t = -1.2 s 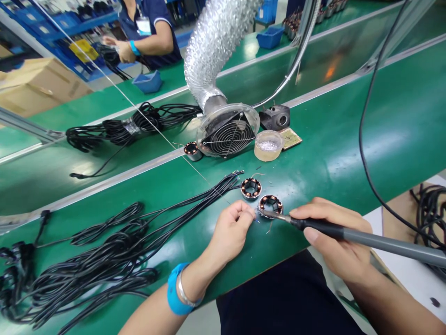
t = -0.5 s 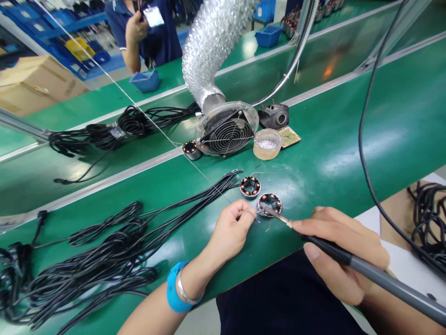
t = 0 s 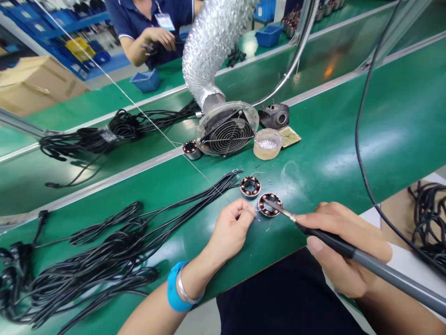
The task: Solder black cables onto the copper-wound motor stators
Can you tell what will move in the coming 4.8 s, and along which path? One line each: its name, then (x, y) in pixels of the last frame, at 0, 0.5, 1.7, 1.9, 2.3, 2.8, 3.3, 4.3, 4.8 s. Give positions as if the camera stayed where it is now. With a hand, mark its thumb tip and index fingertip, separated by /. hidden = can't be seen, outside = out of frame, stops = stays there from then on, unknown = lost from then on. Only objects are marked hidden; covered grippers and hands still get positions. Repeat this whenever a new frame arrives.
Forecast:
soldering iron with gray and black handle: (350, 251) (291, 220) (289, 212) (288, 211) (325, 228) (340, 228) (335, 258) (316, 175) (288, 209)
right hand: (310, 236)/(297, 219) (268, 210)/(260, 208) (268, 207)/(264, 206) (266, 203)/(263, 200) (295, 214)/(286, 197) (305, 222)/(296, 213) (305, 240)/(288, 231) (292, 168)/(289, 156) (268, 204)/(264, 198)

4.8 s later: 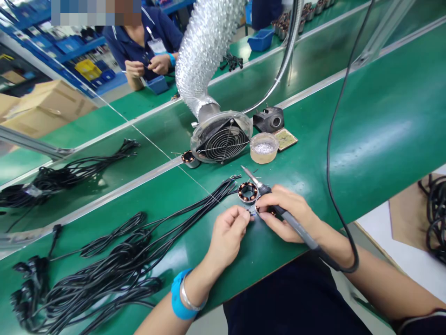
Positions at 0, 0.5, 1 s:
black power cable: (248, 214) (240, 219) (239, 215)
left hand: (251, 211)/(250, 222) (257, 220)/(254, 226) (247, 213)/(244, 222)
right hand: (265, 211)/(259, 205) (264, 217)/(258, 215) (259, 215)/(252, 202)

